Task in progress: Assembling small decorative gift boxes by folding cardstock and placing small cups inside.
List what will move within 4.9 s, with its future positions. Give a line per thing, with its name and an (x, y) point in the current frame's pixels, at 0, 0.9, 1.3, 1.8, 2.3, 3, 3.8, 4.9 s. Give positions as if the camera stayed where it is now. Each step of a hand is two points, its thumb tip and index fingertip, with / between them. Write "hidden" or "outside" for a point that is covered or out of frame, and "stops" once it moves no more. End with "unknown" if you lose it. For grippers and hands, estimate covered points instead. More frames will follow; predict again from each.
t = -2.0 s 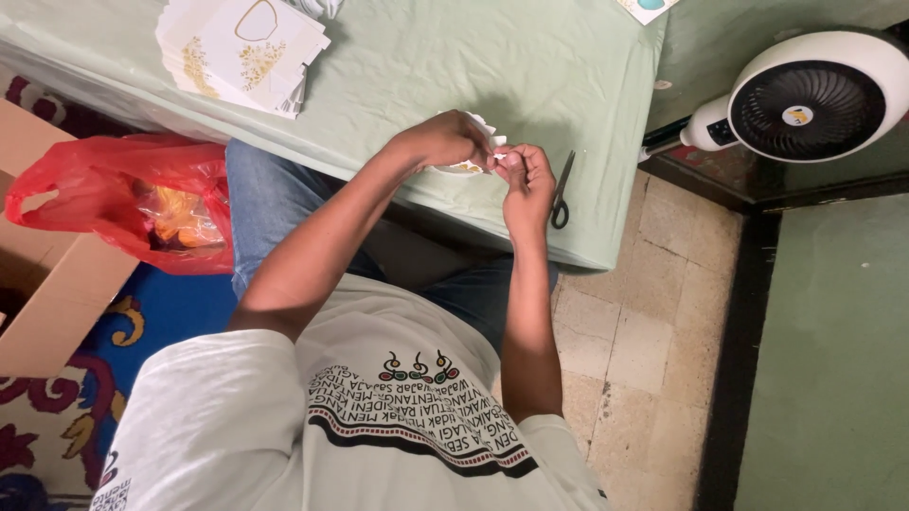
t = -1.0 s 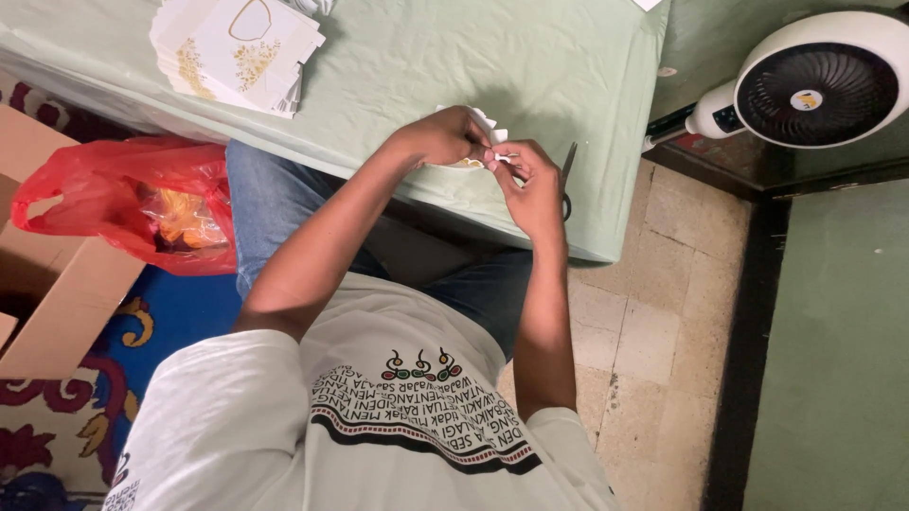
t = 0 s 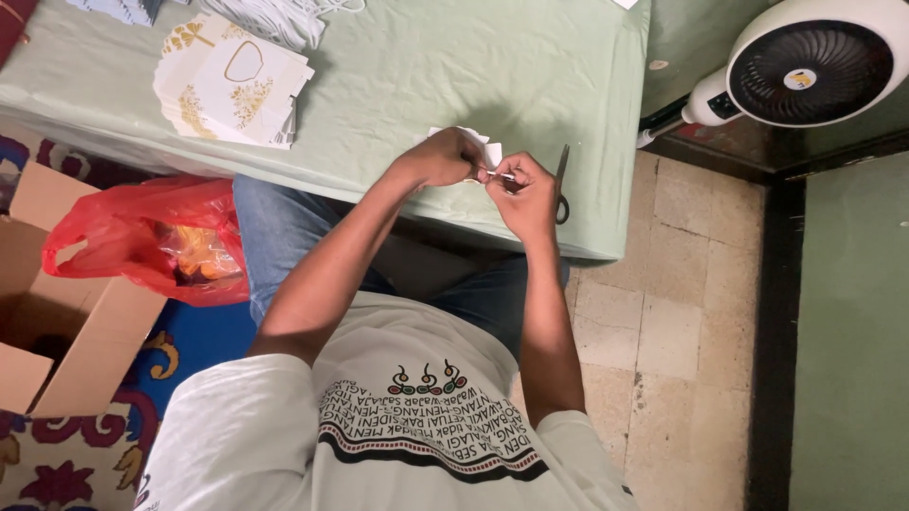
white and gold gift box with cord handle: (469, 155) (458, 154) (453, 156) (453, 169) (446, 175) (448, 165) (463, 144) (466, 146)
left hand: (485, 177)/(485, 179) (405, 136)/(408, 112) (431, 188)/(435, 134) (434, 182)/(448, 142) (433, 183)/(445, 145) (427, 179)/(445, 138) (428, 132)/(428, 125) (430, 140)/(433, 128)
right hand: (495, 181)/(498, 174) (515, 163)/(521, 151) (488, 175)/(487, 163) (486, 171)/(483, 171) (493, 170)/(486, 168) (501, 165)/(506, 161) (500, 165)/(507, 150) (500, 157)/(503, 152)

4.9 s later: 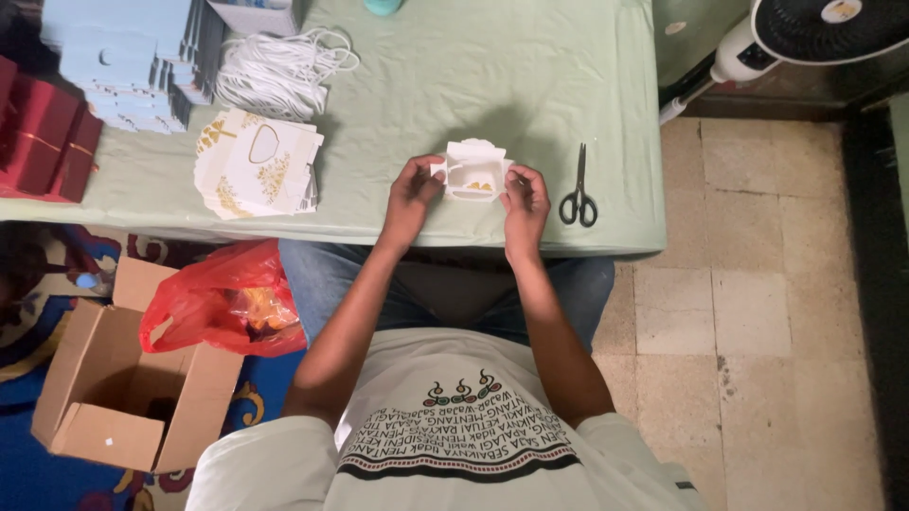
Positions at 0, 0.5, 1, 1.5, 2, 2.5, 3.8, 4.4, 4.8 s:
white and gold gift box with cord handle: (474, 172) (476, 157) (476, 157) (476, 157) (476, 157) (476, 157) (476, 157) (503, 161) (494, 162)
small teal cup: (382, 4) (382, 4) (382, 4) outside outside outside (512, 82) (496, 147) (486, 156)
left hand: (439, 174)/(440, 161) (406, 123)/(404, 112) (373, 17)/(364, 2) outside outside outside (496, 90)/(494, 51) (486, 156)/(494, 149) (477, 161)/(481, 156)
right hand: (510, 175)/(512, 168) (516, 125)/(516, 118) (430, 38)/(434, 21) outside outside outside (558, 80)/(561, 45) (531, 160)/(534, 145) (529, 168)/(521, 154)

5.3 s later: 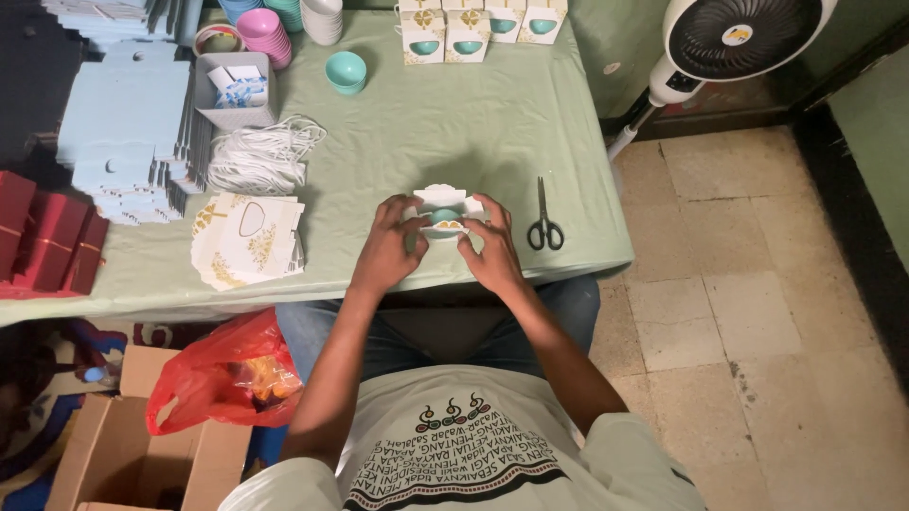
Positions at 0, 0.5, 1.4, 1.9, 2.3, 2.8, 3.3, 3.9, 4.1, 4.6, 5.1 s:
left hand: (421, 235)/(429, 224) (431, 230)/(425, 225) (434, 232)/(418, 218) (440, 233)/(433, 226) (431, 226)/(427, 222) (438, 232)/(430, 229) (440, 225)/(426, 223) (438, 216)/(415, 197) (437, 218)/(412, 205) (436, 219)/(429, 209) (441, 223)/(436, 214)
right hand: (464, 236)/(457, 223) (451, 231)/(462, 216) (445, 233)/(451, 209) (445, 232)/(449, 214) (447, 222)/(453, 215) (449, 224)/(454, 228) (449, 219)/(460, 221) (446, 217)/(466, 201) (446, 216)/(466, 204) (441, 222)/(450, 195) (438, 231)/(449, 198)

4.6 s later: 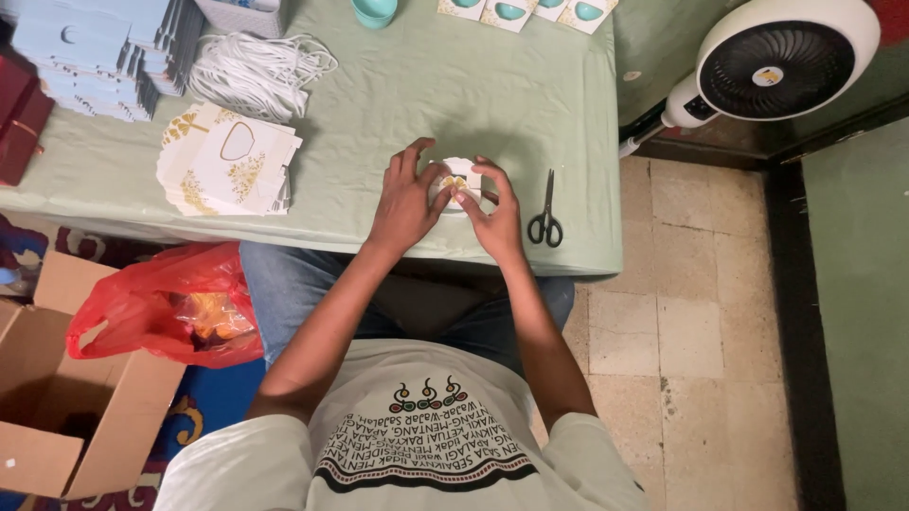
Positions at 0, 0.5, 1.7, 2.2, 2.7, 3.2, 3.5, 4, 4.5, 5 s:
left hand: (450, 188)/(444, 175) (456, 194)/(454, 183) (453, 195)/(455, 184) (429, 170)/(435, 156) (437, 178)/(444, 164) (417, 186)/(449, 176) (430, 182)/(455, 175) (446, 179)/(450, 176) (452, 177)/(450, 171) (451, 184)/(451, 174)
right hand: (456, 192)/(471, 166) (451, 201)/(470, 169) (453, 202)/(473, 169) (456, 199)/(467, 169) (454, 198)/(461, 173) (457, 197)/(463, 177) (462, 203)/(470, 195) (464, 197)/(472, 191) (468, 190)/(471, 183) (457, 194)/(460, 187)

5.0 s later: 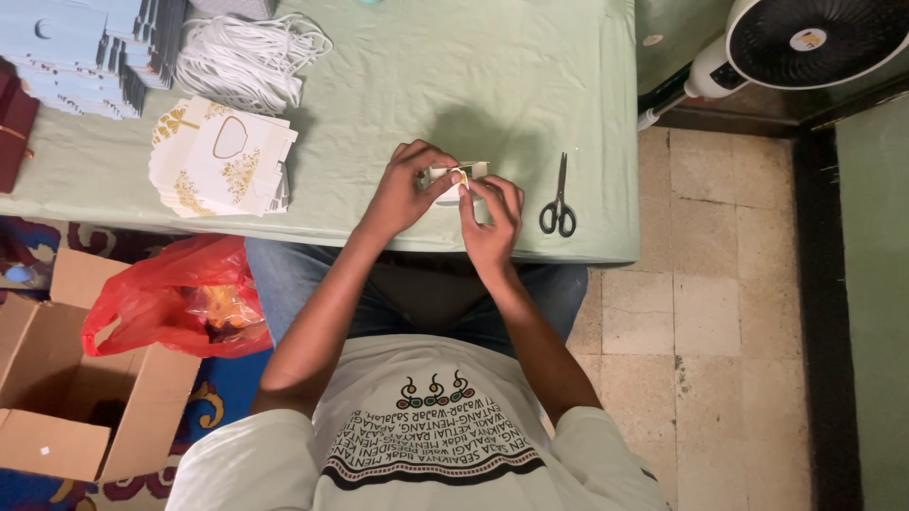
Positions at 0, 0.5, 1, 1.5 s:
left hand: (456, 178)/(456, 167) (454, 172)/(455, 167) (458, 157)/(446, 162) (458, 194)/(460, 159)

